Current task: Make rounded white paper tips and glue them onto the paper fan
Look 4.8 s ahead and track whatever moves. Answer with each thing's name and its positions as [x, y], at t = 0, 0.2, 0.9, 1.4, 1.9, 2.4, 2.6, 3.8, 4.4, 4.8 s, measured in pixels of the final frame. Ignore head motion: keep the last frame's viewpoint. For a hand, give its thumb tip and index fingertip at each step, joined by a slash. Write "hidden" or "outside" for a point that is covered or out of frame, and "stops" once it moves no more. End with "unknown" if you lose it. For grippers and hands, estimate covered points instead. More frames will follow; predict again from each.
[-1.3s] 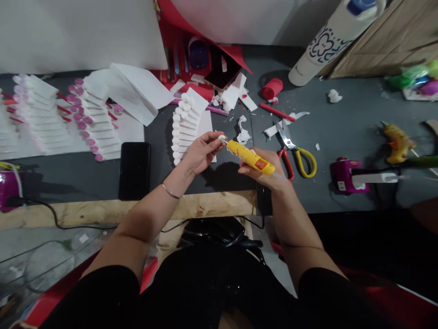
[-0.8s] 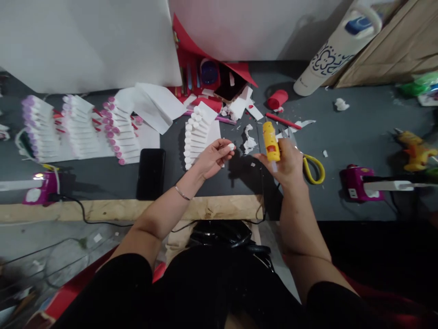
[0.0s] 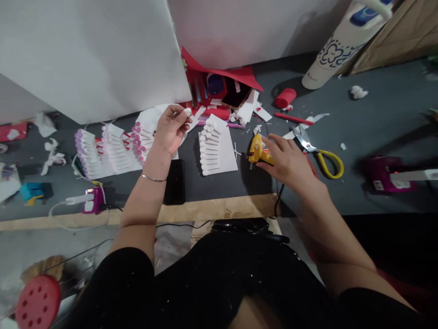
rounded white paper tip: [188, 111] [202, 106] [210, 107] [221, 110] [218, 113] [219, 114] [213, 107] hidden hidden hidden
white pleated paper fan with white tips: [211, 145] [211, 145] [212, 144] [210, 147] [216, 145] [216, 144] [216, 142] [220, 138] stops
left hand: [191, 109]/[182, 113] [209, 105]/[195, 107] [211, 113]/[206, 107] [221, 114]/[219, 113] [217, 119]/[218, 116] [220, 116]/[218, 115] [216, 111]/[213, 111] [219, 140]/[214, 141] [220, 139]/[216, 141] [222, 141]/[218, 142]
right hand: [257, 162]/[258, 141] [230, 156]/[226, 147] [218, 139]/[220, 129] [218, 142]/[222, 134] [222, 140]/[224, 130] [222, 139]/[224, 128] stops

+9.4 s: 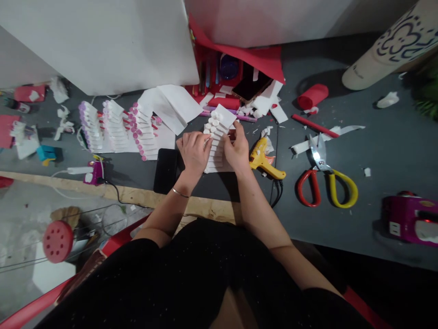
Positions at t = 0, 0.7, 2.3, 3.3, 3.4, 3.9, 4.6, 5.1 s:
left hand: [213, 139]/[209, 138] [213, 138]/[211, 140] [217, 200]/[214, 203] [221, 236]/[214, 231] [224, 250]/[212, 242] [219, 216]/[220, 226] [232, 189]/[229, 188] [229, 187]/[224, 189]
right hand: [223, 135]/[227, 122] [224, 137]/[228, 123] [227, 133]/[224, 140] [196, 259]/[190, 258] [198, 281]/[194, 275] [321, 236]/[313, 228] [282, 119]/[276, 121] [262, 113]/[256, 107]

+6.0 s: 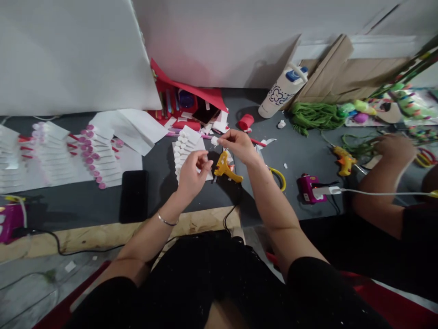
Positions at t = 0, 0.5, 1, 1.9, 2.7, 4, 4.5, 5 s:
white pleated paper fan with white tips: [185, 149] [185, 149] [185, 149] [185, 149] [185, 149] [185, 149] [181, 148] [174, 133]
rounded white paper tip: [215, 141] [207, 159] [209, 166] [214, 169] [214, 148] stops
creased white paper sheet: [138, 130] [138, 130] [138, 130] [138, 130] [138, 130] [149, 127] [138, 123] [105, 103]
left hand: [211, 162]/[208, 156] [211, 162]/[208, 157] [215, 171]/[208, 165] [214, 172]/[207, 166] [211, 178]/[214, 181] [156, 131]/[144, 115] [150, 142]/[152, 138] [62, 113]/[72, 100]
right hand: [216, 142]/[220, 144] [208, 159]/[213, 161] [210, 164]/[214, 166] [213, 164]/[214, 166] [226, 157]/[225, 148] [199, 192]/[194, 188] [195, 201]/[186, 185] [185, 182]/[180, 168]

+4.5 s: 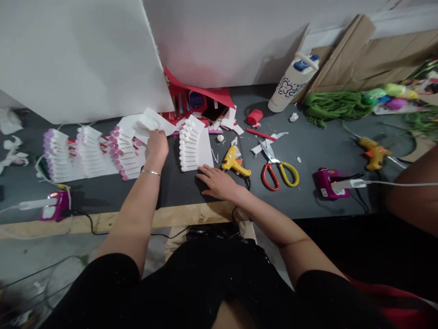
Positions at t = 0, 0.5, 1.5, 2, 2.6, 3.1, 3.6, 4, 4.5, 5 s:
white pleated paper fan with white tips: [190, 143] [184, 130] stops
creased white paper sheet: [153, 123] [127, 104] [200, 190] [190, 196] [181, 182] [204, 185] [206, 177] [208, 178] [217, 182] [222, 184]
scissors with red and yellow handles: [273, 159] [273, 159] [273, 159] [276, 161] [226, 182] [246, 178] [250, 201] [247, 196] [256, 201] [258, 201]
left hand: [163, 139]/[165, 136] [96, 110]/[103, 102] [192, 187]/[193, 187] [187, 191]/[189, 195] [174, 183]/[178, 180] [202, 179]/[204, 176] [196, 170]/[201, 167] [197, 169]/[201, 165] [208, 171]/[212, 168] [216, 177]/[220, 172]
right hand: [203, 193]/[195, 178] [194, 175]/[190, 162] [256, 176]/[253, 174] [276, 182]/[280, 173] [233, 204]/[226, 182] [244, 197]/[246, 181] [261, 228]/[252, 211] [261, 220]/[247, 207] [273, 225]/[253, 209] [266, 218]/[261, 214]

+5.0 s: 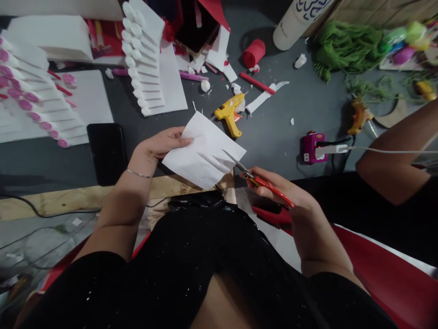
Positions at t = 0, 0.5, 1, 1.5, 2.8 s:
creased white paper sheet: [204, 152] [203, 153] [204, 152] [193, 99] [191, 143]
scissors with red and yellow handles: [245, 172] [247, 174] [238, 169] [233, 134] [216, 168]
left hand: [197, 144]/[201, 138] [196, 146]/[199, 141] [196, 147]/[200, 145] [122, 64]/[170, 65] [178, 151]/[185, 133]
right hand: [255, 192]/[245, 184] [251, 191]/[246, 186] [245, 188]/[238, 180] [238, 138]/[223, 143] [214, 177]/[217, 178]

